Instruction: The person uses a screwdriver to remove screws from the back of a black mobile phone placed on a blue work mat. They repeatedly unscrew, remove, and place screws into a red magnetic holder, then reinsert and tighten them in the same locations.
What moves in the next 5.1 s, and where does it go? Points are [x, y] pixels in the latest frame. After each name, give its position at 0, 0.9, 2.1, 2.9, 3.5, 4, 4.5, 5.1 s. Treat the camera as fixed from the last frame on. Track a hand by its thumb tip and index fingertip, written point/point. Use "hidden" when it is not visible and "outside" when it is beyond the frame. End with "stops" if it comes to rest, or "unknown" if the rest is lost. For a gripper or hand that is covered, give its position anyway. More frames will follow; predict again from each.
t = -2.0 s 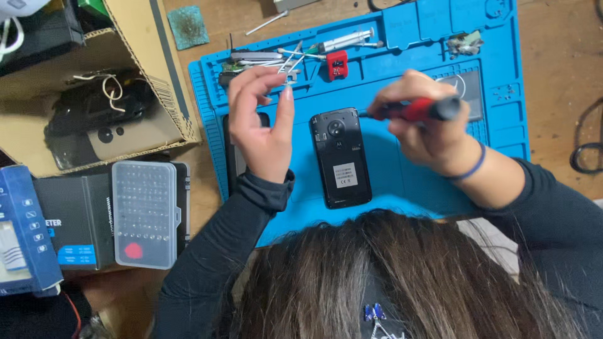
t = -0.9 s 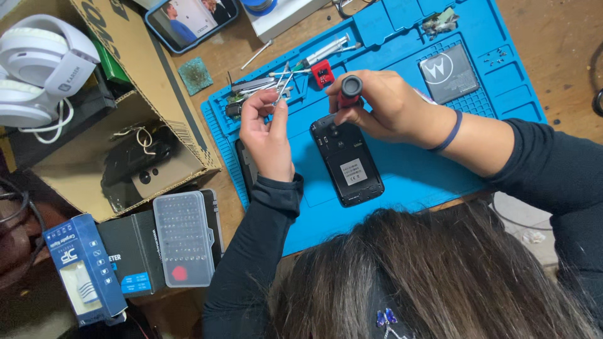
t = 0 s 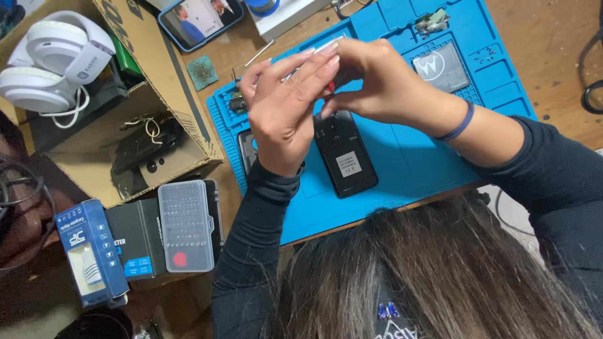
red and black screwdriver: [329, 87] [305, 91] [314, 97] [316, 95] [316, 97] [321, 100] [319, 99] [317, 96]
left hand: [315, 86]/[335, 64] [291, 84]/[302, 72] [319, 125]/[341, 84] [320, 121]/[337, 83] [315, 121]/[331, 81] [320, 123]/[337, 86] [317, 122]/[334, 85] [315, 121]/[327, 79]
right hand: [316, 113]/[309, 71] [305, 125]/[322, 95] [319, 120]/[338, 94] [318, 116]/[324, 91] [322, 107]/[312, 94] [325, 107]/[321, 99] [318, 112]/[317, 95] [320, 101]/[318, 87]

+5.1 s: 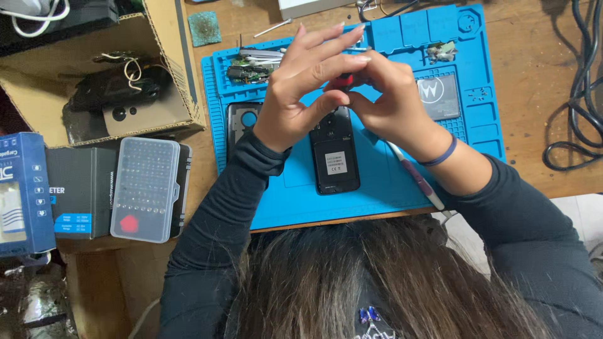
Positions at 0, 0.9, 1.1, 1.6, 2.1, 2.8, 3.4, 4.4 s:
red and black screwdriver: [343, 80] [340, 83] [341, 77] [419, 36] [376, 59] [368, 79] [373, 67] [388, 61]
red magnetic screw holder: hidden hidden hidden [330, 64] [332, 65] [329, 66] [327, 60] [350, 61]
left hand: [340, 102]/[362, 65] [338, 68]/[347, 65] [332, 66]/[345, 67] [320, 65]/[312, 66] [325, 73]/[325, 56] [324, 78]/[323, 59] [329, 74]/[330, 49] [342, 87]/[347, 79]
right hand: [339, 88]/[342, 73] [348, 88]/[340, 71] [331, 101]/[352, 76] outside/[412, 30] [359, 58]/[352, 50] [345, 69]/[348, 84] [347, 57]/[350, 73] [363, 69]/[359, 67]

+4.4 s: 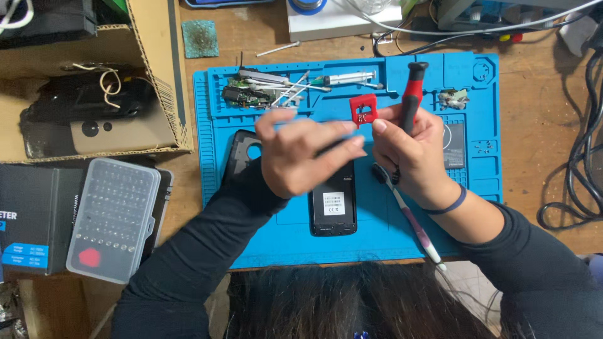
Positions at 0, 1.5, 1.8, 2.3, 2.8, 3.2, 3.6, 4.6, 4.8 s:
red and black screwdriver: [406, 118] [406, 130] [403, 131] [402, 129] [402, 130] [402, 130] [401, 129] [386, 131] [386, 128]
red magnetic screw holder: [364, 109] [359, 123] [356, 126] [357, 126] [356, 125] [356, 125] [356, 124] [343, 125] [346, 115]
left hand: [355, 145]/[365, 143] [347, 138]/[351, 146] [344, 136]/[349, 151] [354, 146]/[351, 157] [349, 142]/[352, 152] [349, 143]/[351, 150] [347, 141]/[350, 149] [355, 141]/[351, 145] [348, 133]/[339, 142]
right hand: [377, 122]/[373, 117] [376, 137]/[368, 130] [375, 137]/[365, 132] [379, 135]/[364, 133] [374, 134]/[363, 130] [374, 134]/[363, 130] [375, 134]/[364, 130] [361, 128]/[359, 135] [360, 119]/[360, 127]

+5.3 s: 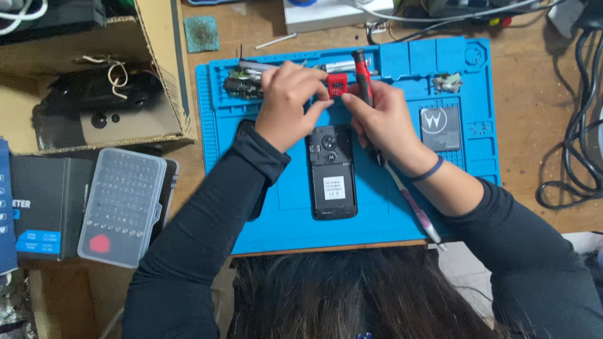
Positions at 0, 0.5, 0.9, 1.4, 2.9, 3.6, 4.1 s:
red and black screwdriver: [368, 102] [390, 92] [441, 109] [461, 96] [451, 122] stops
left hand: [329, 101]/[323, 101] [323, 84]/[313, 86] [344, 102]/[337, 106] [344, 106]/[336, 110] [351, 111]/[341, 112] stops
right hand: [342, 96]/[344, 98] [369, 86]/[370, 94] [436, 109]/[426, 89] [454, 101]/[453, 83] [445, 144]/[437, 112] [448, 141]/[440, 111] [450, 141]/[438, 111]

